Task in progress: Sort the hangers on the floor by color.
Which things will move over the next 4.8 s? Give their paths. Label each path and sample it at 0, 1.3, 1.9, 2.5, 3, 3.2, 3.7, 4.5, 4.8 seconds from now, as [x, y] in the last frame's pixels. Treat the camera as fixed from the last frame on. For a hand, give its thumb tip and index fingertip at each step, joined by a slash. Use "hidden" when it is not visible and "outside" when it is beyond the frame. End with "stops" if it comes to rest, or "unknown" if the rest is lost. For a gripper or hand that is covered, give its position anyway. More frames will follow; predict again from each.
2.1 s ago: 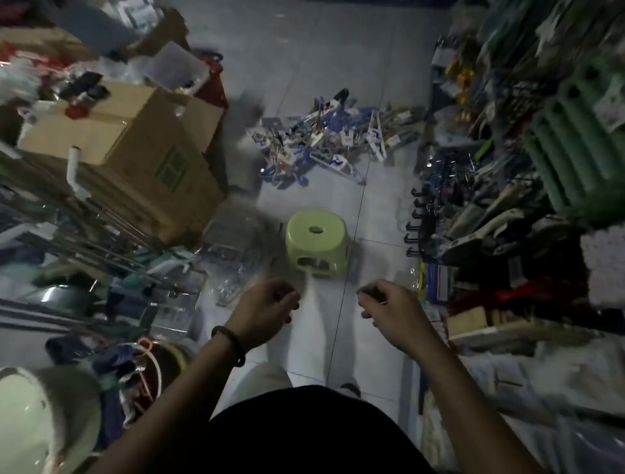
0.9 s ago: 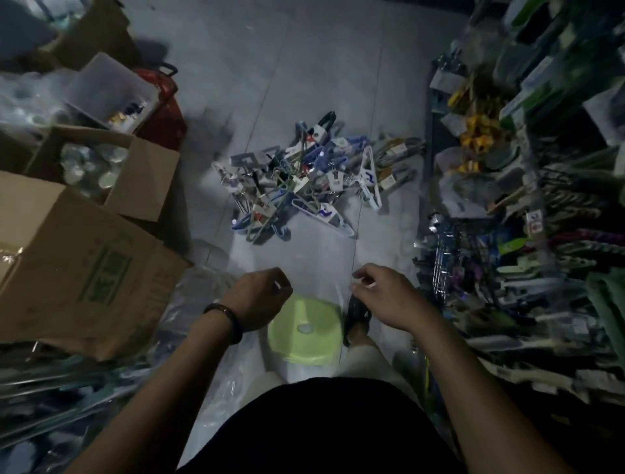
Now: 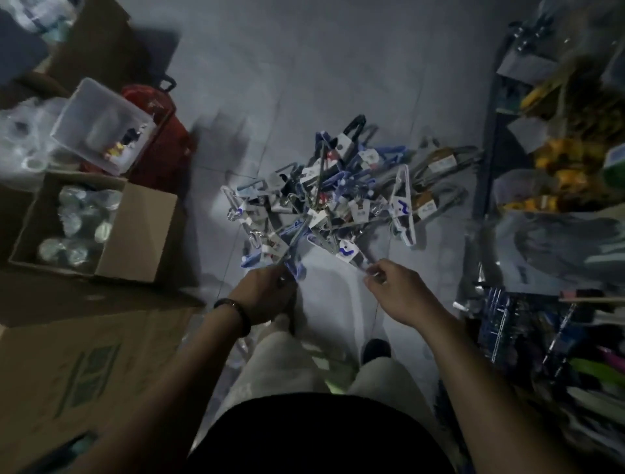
green hanger bundle: [318, 217] [318, 217] [318, 217] [315, 217] [333, 230] [326, 244] [326, 285] [321, 295] [323, 297]
left hand: [291, 282]/[293, 285] [286, 288]/[290, 284] [277, 271]/[277, 269] [292, 255]/[294, 257] [300, 267]/[302, 267] [313, 273]/[316, 273] [318, 313]/[319, 298] [279, 278]/[270, 274] [269, 260]/[259, 255]
right hand: [366, 277]/[368, 274] [314, 265]/[318, 262] [323, 247]/[329, 246] [324, 233]/[324, 236] [343, 247]/[346, 246] [337, 275]/[333, 280] [332, 317]/[326, 321] [325, 302]/[326, 305] [309, 274]/[307, 277]

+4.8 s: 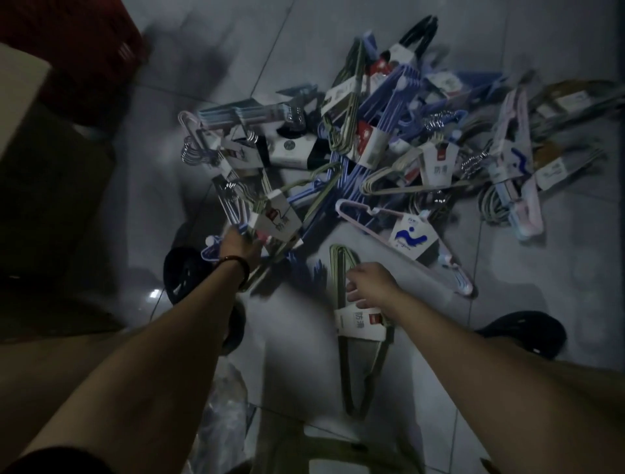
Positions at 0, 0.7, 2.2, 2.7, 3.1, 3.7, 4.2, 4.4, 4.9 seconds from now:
green hanger bundle: [276, 220] [291, 216] [413, 316] [366, 314] [368, 319] [354, 293] stops
green hanger bundle: [342, 96] [342, 96] [342, 96] [342, 96] [342, 96] [342, 96] [342, 96] [343, 89] [339, 79]
blue hanger bundle marked 6.2: [369, 144] [369, 144] [369, 144] [369, 144] [369, 144] [369, 144] [369, 144] [363, 146] [348, 152]
left hand: [265, 241]/[245, 232] [300, 234]/[290, 225] [378, 319]/[393, 317] [355, 320]/[347, 300] [355, 316]/[341, 296] [356, 274]/[350, 271] [336, 146]/[331, 154] [329, 120]/[326, 127] [329, 118]/[326, 131]
right hand: [351, 275]/[346, 282] [281, 225]/[306, 208] [508, 278]/[469, 293] [426, 301]/[419, 311] [419, 327]/[417, 326] [413, 265]/[420, 261] [356, 139]/[366, 147] [334, 125]/[352, 132] [348, 108]/[361, 99]

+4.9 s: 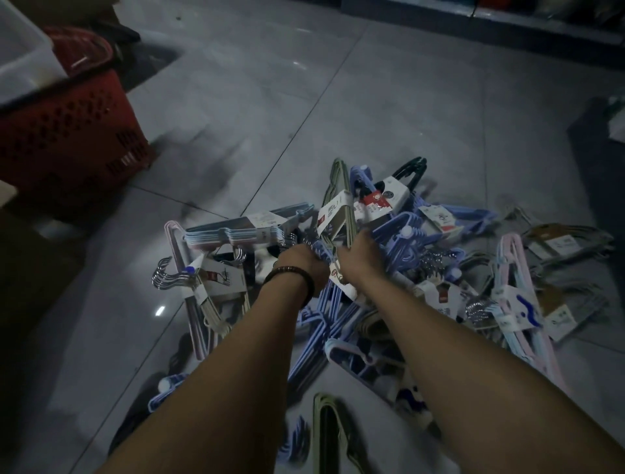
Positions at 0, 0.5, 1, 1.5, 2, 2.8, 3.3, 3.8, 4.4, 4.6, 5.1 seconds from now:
green hanger bundle: [336, 212] [383, 211] [427, 247] [443, 265] [431, 279] [408, 253] [412, 281] [411, 289] [413, 294] [417, 295] [410, 271]
blue hanger bundle marked 6.2: [342, 281] [364, 289] [371, 301] [379, 295] [375, 297] [384, 296] [367, 291] [369, 296] [365, 299] [369, 298] [367, 281]
left hand: [324, 262]/[320, 273] [366, 283]/[366, 309] [363, 337]/[356, 342] [371, 292]/[353, 275] [347, 274]/[355, 246] [345, 270]/[351, 263] [352, 270]/[345, 250] [366, 270]/[345, 248] [359, 261]/[346, 242] [344, 253]/[346, 243] [336, 264]/[340, 241]
right hand: [344, 244]/[358, 235] [400, 274]/[409, 266] [432, 347]/[445, 342] [464, 341]/[455, 330] [418, 368]/[421, 355] [405, 357]/[417, 339] [391, 360]/[410, 342] [417, 323]/[415, 311] [370, 271]/[374, 266] [374, 266]/[383, 267] [396, 216]/[403, 225]

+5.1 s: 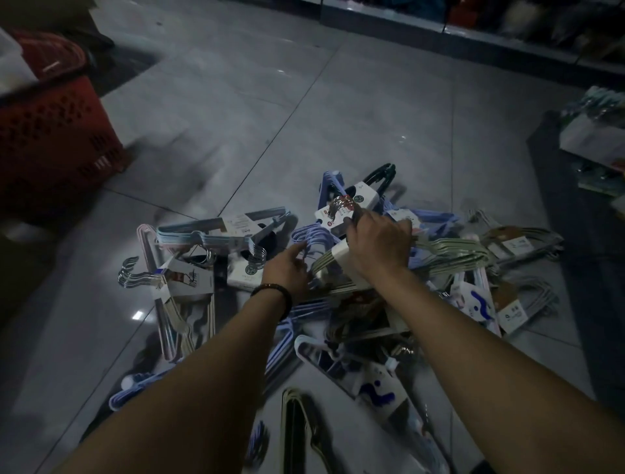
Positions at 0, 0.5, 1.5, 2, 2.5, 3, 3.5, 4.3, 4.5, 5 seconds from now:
green hanger bundle: [369, 269] [401, 314] outside outside outside outside stops
pink and light blue hanger bundle: [377, 393] [377, 393] [377, 393] [377, 393] [377, 393] [377, 393] [378, 391] outside outside outside
blue hanger bundle marked 6.2: [330, 279] [348, 288] stops
left hand: [300, 262]/[304, 241] [375, 304]/[372, 300] outside outside outside outside outside/[354, 422] outside outside outside
right hand: [352, 218]/[361, 226] [368, 227]/[388, 255] outside outside outside outside [400, 410]/[405, 402] outside outside outside

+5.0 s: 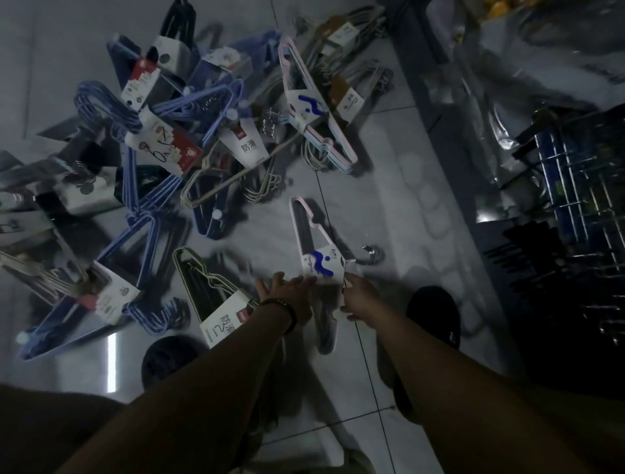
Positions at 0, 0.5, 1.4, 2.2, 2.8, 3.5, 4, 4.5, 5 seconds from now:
pink and light blue hanger bundle: [309, 107] [309, 107] [309, 99] [305, 127] [306, 220] [318, 217] [316, 177] [323, 243] [322, 253]
left hand: [308, 308]/[314, 272] [314, 257]/[316, 214] [322, 214]/[313, 202] [315, 182]/[338, 182] [301, 263]/[298, 244] [308, 235]/[305, 231] [288, 199]/[303, 193] [308, 253]/[299, 249] [320, 268]/[307, 254]
right hand: [340, 283]/[337, 279] [344, 185]/[343, 187] [330, 142]/[333, 138] [341, 236]/[315, 233] [400, 194]/[380, 213] [370, 223]/[389, 186] [384, 153]/[395, 158] [364, 220]/[358, 232] [358, 246]/[367, 240]

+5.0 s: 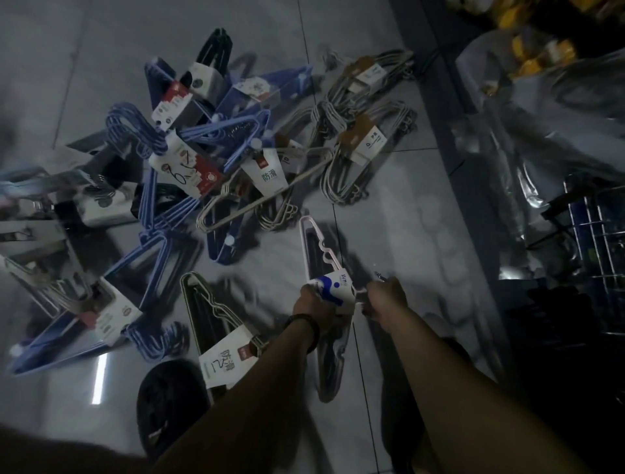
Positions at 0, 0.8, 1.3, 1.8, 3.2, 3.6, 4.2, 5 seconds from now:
pink and light blue hanger bundle: [333, 292] [302, 285] [302, 285] [302, 285] [302, 285] [302, 285] hidden hidden
blue hanger bundle with red and white label: [112, 316] [112, 316] [112, 316] [112, 316] [106, 311] outside outside outside
left hand: [330, 310]/[318, 293] outside outside outside unknown
right hand: [372, 289]/[381, 282] [53, 392]/[101, 375] outside [23, 316]/[34, 289] [128, 356]/[136, 320] outside outside outside

